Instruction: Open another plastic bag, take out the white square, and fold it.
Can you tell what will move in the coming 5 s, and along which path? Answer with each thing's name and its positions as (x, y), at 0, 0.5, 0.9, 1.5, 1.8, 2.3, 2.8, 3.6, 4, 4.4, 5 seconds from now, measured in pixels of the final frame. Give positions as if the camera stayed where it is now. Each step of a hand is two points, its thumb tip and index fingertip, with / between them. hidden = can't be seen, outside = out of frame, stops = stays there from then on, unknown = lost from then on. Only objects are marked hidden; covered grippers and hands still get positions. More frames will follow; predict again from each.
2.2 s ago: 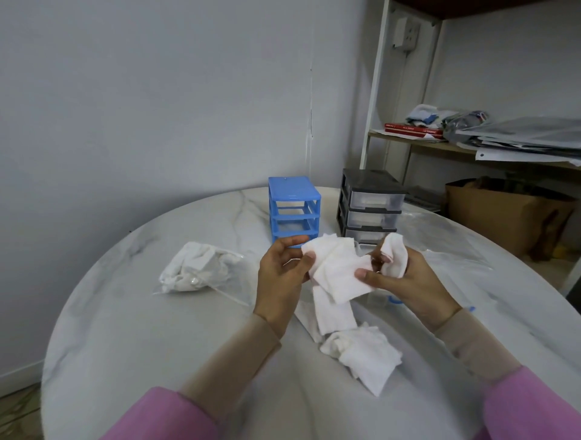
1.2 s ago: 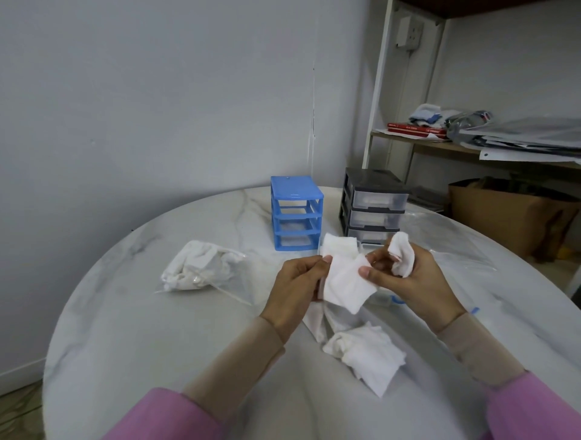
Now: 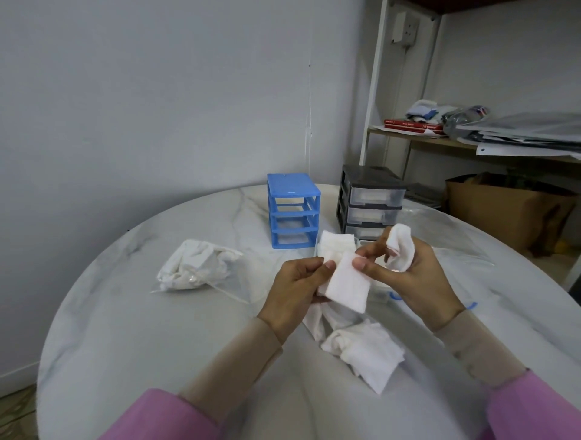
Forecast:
stack of white cotton squares: (347, 283) (347, 285) (332, 274) (325, 280) (325, 282) (325, 278) (342, 273) (336, 271) (334, 271) (333, 269) (312, 262)
white cotton square: (399, 247) (392, 251) (392, 239) (355, 264) (356, 263) (345, 269) (346, 268) hidden hidden hidden hidden
left hand: (333, 259)/(348, 265) (333, 252)/(347, 261) (324, 264)/(327, 253) (327, 270)/(339, 262) (329, 279)/(336, 252) (331, 271)/(342, 242) (329, 273)/(350, 248) (324, 262)/(329, 235) (323, 260)/(324, 234) (323, 256)/(323, 227) (304, 261)/(322, 253)
right hand: (353, 261)/(368, 258) (348, 263)/(363, 261) (381, 250)/(356, 248) (347, 260)/(349, 250) (352, 262)/(372, 253) (341, 269)/(364, 262) (342, 265)/(366, 268) (345, 268)/(356, 266) (340, 268)/(357, 265) (336, 271)/(358, 266) (324, 314)/(325, 289)

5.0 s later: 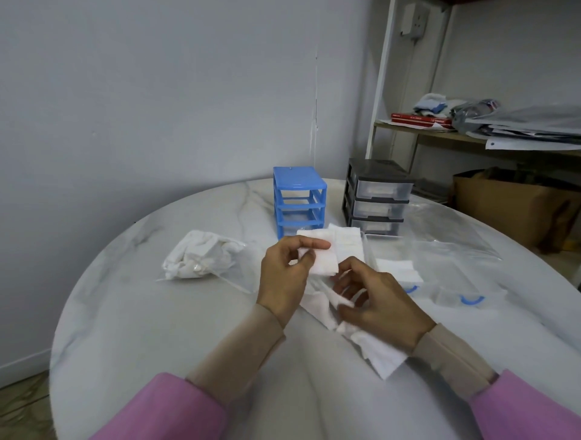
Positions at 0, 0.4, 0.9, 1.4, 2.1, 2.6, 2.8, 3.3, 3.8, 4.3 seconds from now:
stack of white cotton squares: (319, 254) (316, 248) (321, 257) (324, 261) (345, 264) (329, 255) (311, 245) (305, 242) (335, 266) (340, 267)
white cotton square: (339, 300) (361, 262) (356, 260) (351, 256) (347, 262) hidden hidden hidden hidden hidden
white cotton square: (318, 307) (318, 307) (318, 307) (318, 307) (318, 307) (318, 307) (318, 307) (333, 273) (348, 280) (343, 267)
left hand: (311, 253)/(329, 244) (310, 253)/(323, 238) (324, 262)/(331, 240) (339, 274)/(337, 243) (327, 247)/(341, 244) (315, 248)/(324, 233) (296, 242)/(295, 215) (292, 242)/(308, 234) (334, 252)/(341, 264) (325, 247)/(334, 258)
right hand: (330, 306)/(331, 281) (368, 257)/(379, 257) (360, 251)/(354, 242) (354, 254)/(368, 252) (351, 258)/(358, 254) (342, 266)/(348, 254) (328, 289)/(336, 285) (343, 275)/(343, 268) (348, 260)/(359, 248) (349, 257)/(362, 242)

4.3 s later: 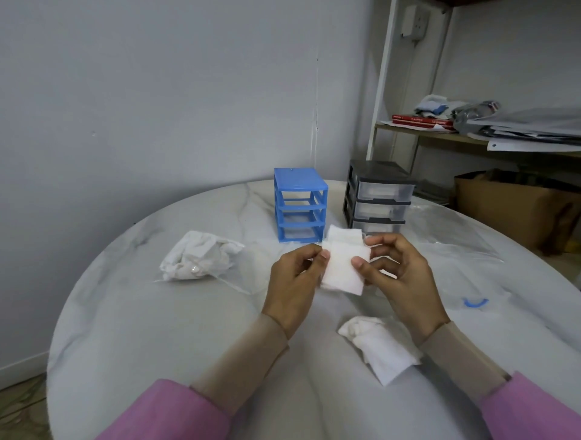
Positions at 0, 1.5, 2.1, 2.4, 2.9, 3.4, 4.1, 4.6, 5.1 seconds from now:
stack of white cotton squares: (341, 269) (348, 272) (351, 275) (337, 270) (329, 269) (330, 272) (341, 288) (345, 285) (346, 283)
white cotton square: hidden hidden hidden hidden (370, 320) (366, 293) (363, 285) (360, 277) (361, 280)
left hand: (326, 248)/(336, 259) (333, 266)/(342, 254) (344, 266)/(343, 246) (327, 263)/(323, 244) (316, 263)/(338, 265) (327, 272)/(340, 262) (337, 271)/(357, 267) (354, 274)/(361, 263) (355, 274)/(357, 264)
right hand: (351, 259)/(364, 244) (357, 259)/(370, 245) (353, 261)/(369, 256) (349, 267)/(358, 262) (355, 309)/(350, 304) (365, 280)/(363, 272) (362, 278)/(345, 268) (352, 269)/(362, 240) (354, 268)/(366, 236)

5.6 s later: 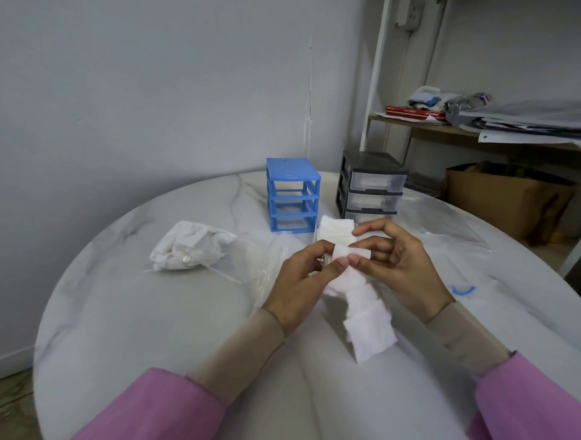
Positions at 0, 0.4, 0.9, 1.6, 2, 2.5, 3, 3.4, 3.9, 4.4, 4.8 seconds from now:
stack of white cotton squares: (343, 271) (342, 265) (328, 261) (335, 255) (338, 256) (343, 241) (345, 245) (342, 237) (342, 240) (345, 244) (354, 239)
white cotton square: (361, 298) (361, 298) (340, 291) (338, 259) (337, 259) hidden hidden hidden hidden hidden hidden
left hand: (350, 253)/(354, 254) (332, 259)/(335, 242) (313, 253)/(339, 254) (331, 260)/(320, 224) (339, 246)/(338, 238) (333, 251)/(335, 229) (332, 248)/(330, 229) (333, 243)/(332, 214) (338, 253)/(315, 208) (336, 245)/(340, 233) (337, 236)/(342, 226)
right hand: (349, 260)/(353, 235) (348, 253)/(357, 237) (343, 279)/(346, 260) (340, 261)/(362, 255) (340, 265)/(356, 244) (348, 255)/(354, 227) (349, 249)/(353, 232) (346, 246)/(338, 226) (343, 252)/(342, 218) (338, 249)/(332, 226) (348, 264)/(339, 225)

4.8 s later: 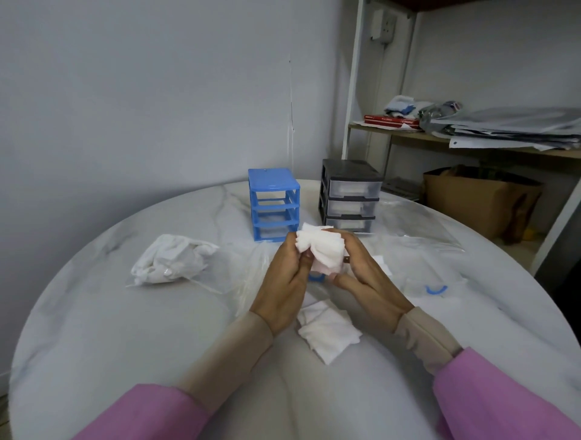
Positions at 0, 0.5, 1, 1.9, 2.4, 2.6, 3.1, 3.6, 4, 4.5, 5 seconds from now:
stack of white cotton squares: (322, 247) (359, 240) (367, 262) stops
small pile of white cotton squares: (328, 331) (328, 331) (328, 331) (328, 331) (328, 312) (326, 284) (319, 254) (319, 253) (321, 253) (318, 255) (318, 262)
left hand: (313, 243)/(319, 233) (339, 232)/(340, 229) (350, 250)/(362, 243) (329, 256)/(352, 252) (321, 308)/(324, 283) (325, 278)/(323, 267) (304, 245)/(307, 239) (302, 239)/(314, 236) (302, 236)/(320, 234) (303, 238)/(317, 241) (306, 247)/(321, 246)
right hand: (324, 270)/(315, 233) (366, 228)/(365, 222) (370, 245)/(376, 243) (356, 274)/(345, 273) (327, 319)/(330, 301) (329, 296)/(329, 262) (330, 258)/(336, 238) (326, 247)/(332, 239) (328, 244)/(336, 234) (328, 246)/(331, 236) (329, 251)/(338, 249)

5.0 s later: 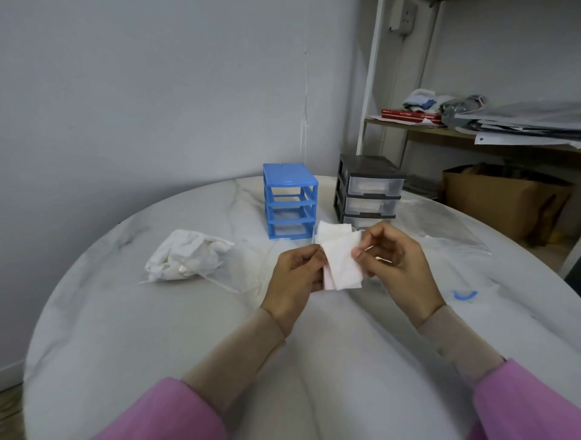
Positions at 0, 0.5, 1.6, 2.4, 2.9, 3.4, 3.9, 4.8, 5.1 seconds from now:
small pile of white cotton squares: (342, 263) (340, 264) (392, 215) (394, 260) (389, 258) stops
clear plastic bag of white squares: (188, 256) (188, 256) (188, 256) (188, 256) (188, 256) (188, 256) (191, 255) (238, 248) (264, 254)
left hand: (327, 247)/(344, 246) (328, 241)/(340, 243) (351, 229)/(368, 220) (376, 246)/(379, 238) (333, 236)/(356, 223) (174, 222)/(185, 212) (193, 235)/(191, 251) (232, 231)/(216, 227) (231, 243)/(243, 225)
right hand: (352, 251)/(362, 250) (338, 261)/(342, 248) (402, 211)/(406, 206) (384, 242)/(378, 242) (368, 232)/(363, 234) (257, 271)/(262, 270) (268, 259)/(253, 261) (309, 283)/(299, 242) (292, 302)/(305, 253)

